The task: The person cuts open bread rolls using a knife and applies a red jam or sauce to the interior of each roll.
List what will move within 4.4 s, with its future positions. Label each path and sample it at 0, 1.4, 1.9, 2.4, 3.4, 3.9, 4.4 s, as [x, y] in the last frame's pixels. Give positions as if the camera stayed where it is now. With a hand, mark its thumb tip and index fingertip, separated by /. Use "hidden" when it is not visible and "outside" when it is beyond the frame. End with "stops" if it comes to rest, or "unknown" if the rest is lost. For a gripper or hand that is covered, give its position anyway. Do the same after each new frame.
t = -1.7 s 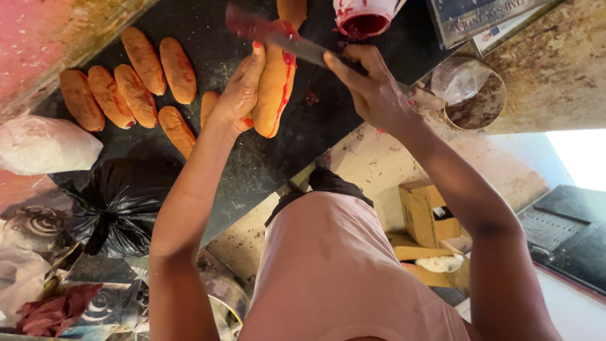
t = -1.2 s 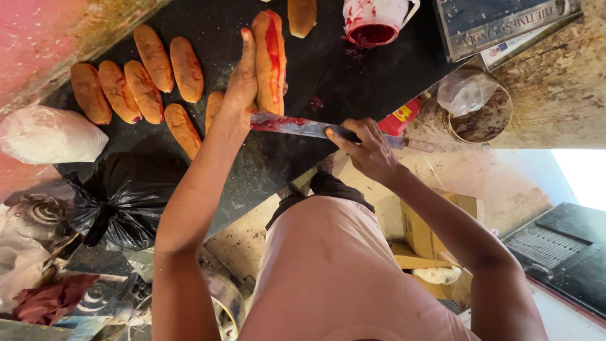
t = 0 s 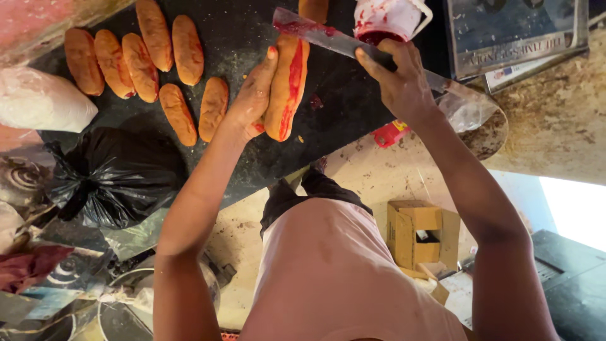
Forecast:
long knife with wooden handle: [377, 57] [372, 147] [384, 164] [425, 155] [383, 172] [366, 178] [404, 181]
oblong bread roll: [287, 85] [198, 2] [228, 6] stops
oblong bread roll: [313, 9] hidden hidden hidden [311, 109] [323, 114] [323, 107]
left hand: [271, 53]/[299, 69] outside [320, 42]/[310, 23] unknown
right hand: [378, 69]/[357, 57] [371, 170]/[377, 142] [386, 163]/[397, 138] [422, 156]/[433, 137] [382, 170]/[381, 149] [364, 176]/[365, 148] [385, 179]/[366, 159]

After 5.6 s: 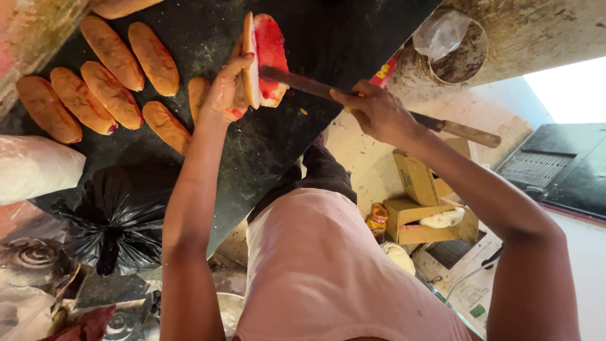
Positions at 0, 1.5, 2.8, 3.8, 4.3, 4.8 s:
long knife with wooden handle: [379, 106] [316, 150] [387, 34] [382, 38] [373, 104] [393, 87]
oblong bread roll: [265, 61] [207, 84] [245, 81] [246, 83] [264, 70] [263, 76]
left hand: [250, 60]/[251, 23] [197, 84]/[193, 67] [231, 83]/[230, 49] [239, 83]/[231, 52] [253, 73]/[250, 39] [251, 77]/[247, 42]
right hand: [352, 109]/[331, 92] [308, 143]/[300, 120] [351, 46]/[319, 43] [386, 34]/[382, 13] [362, 104]/[352, 83] [352, 90]/[335, 76]

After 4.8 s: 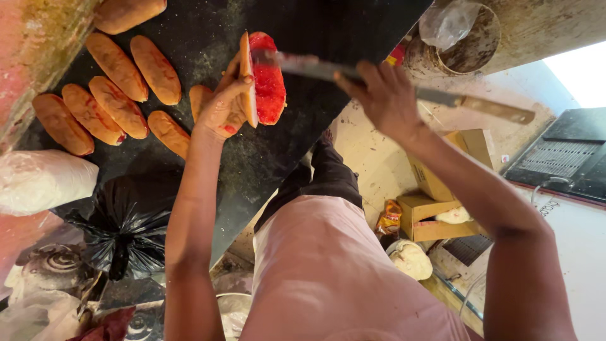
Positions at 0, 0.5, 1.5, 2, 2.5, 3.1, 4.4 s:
long knife with wooden handle: [393, 85] [383, 139] [316, 85] [316, 12] [297, 83] [311, 80] [323, 24]
oblong bread roll: [263, 79] [234, 73] [251, 87] [233, 59] [194, 11] [204, 15] [217, 47]
left hand: [251, 80]/[246, 46] [229, 61]/[233, 56] [216, 52]/[261, 55] [202, 15]/[240, 35] outside/[200, 1] outside/[209, 4] [175, 4]/[222, 23]
right hand: [352, 90]/[334, 76] [353, 141]/[336, 126] [311, 94]/[299, 71] [317, 34]/[294, 0] [309, 93]/[280, 81] [317, 88]/[291, 79] [317, 38]/[289, 36]

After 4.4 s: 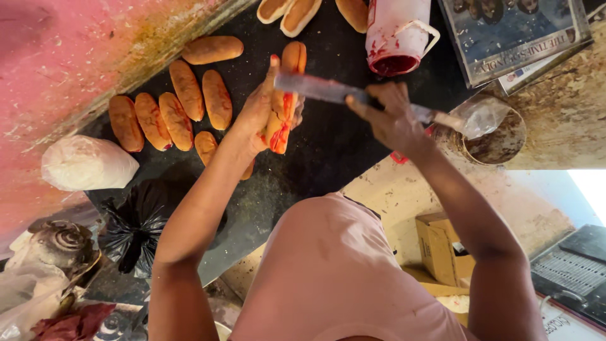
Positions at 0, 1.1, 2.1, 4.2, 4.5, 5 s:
long knife with wooden handle: [374, 100] [418, 152] [364, 144] [397, 96] [369, 123] [333, 193]
oblong bread roll: [286, 98] [263, 115] [266, 92] hidden hidden [248, 64]
oblong bread roll: hidden hidden hidden [286, 52] [243, 93] [234, 139]
left hand: [267, 61]/[294, 81] [262, 86]/[277, 95] [256, 60]/[277, 70] [264, 39]/[269, 34] [234, 95]/[233, 83] [237, 135]/[220, 119]
right hand: [366, 109]/[345, 103] [410, 157]/[406, 131] [360, 151]/[340, 138] [395, 87]/[395, 85] [363, 120]/[356, 100] [332, 188]/[326, 168]

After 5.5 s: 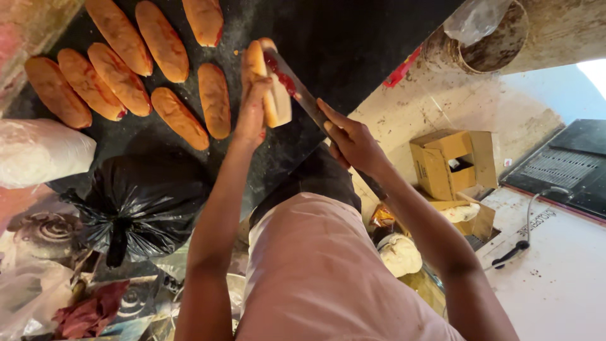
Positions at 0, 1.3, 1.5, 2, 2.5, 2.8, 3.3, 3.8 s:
long knife with wooden handle: [336, 135] [445, 38] [441, 32] [437, 29] [409, 73] [403, 82] [408, 100] [392, 73]
oblong bread roll: [268, 82] [288, 13] [287, 12] [292, 10] [299, 18] [302, 21] [286, 33] [276, 30]
left hand: [266, 84]/[250, 58] [289, 14]/outside [288, 14]/outside [293, 11]/outside [297, 21]/outside [294, 23]/outside [273, 29]/[274, 6] [267, 34]/[261, 5]
right hand: [331, 126]/[322, 96] [434, 1]/outside [429, 0]/outside [425, 6]/outside [401, 67]/[395, 37] [386, 90]/[362, 65] [390, 96]/[370, 80] [394, 26]/[393, 9]

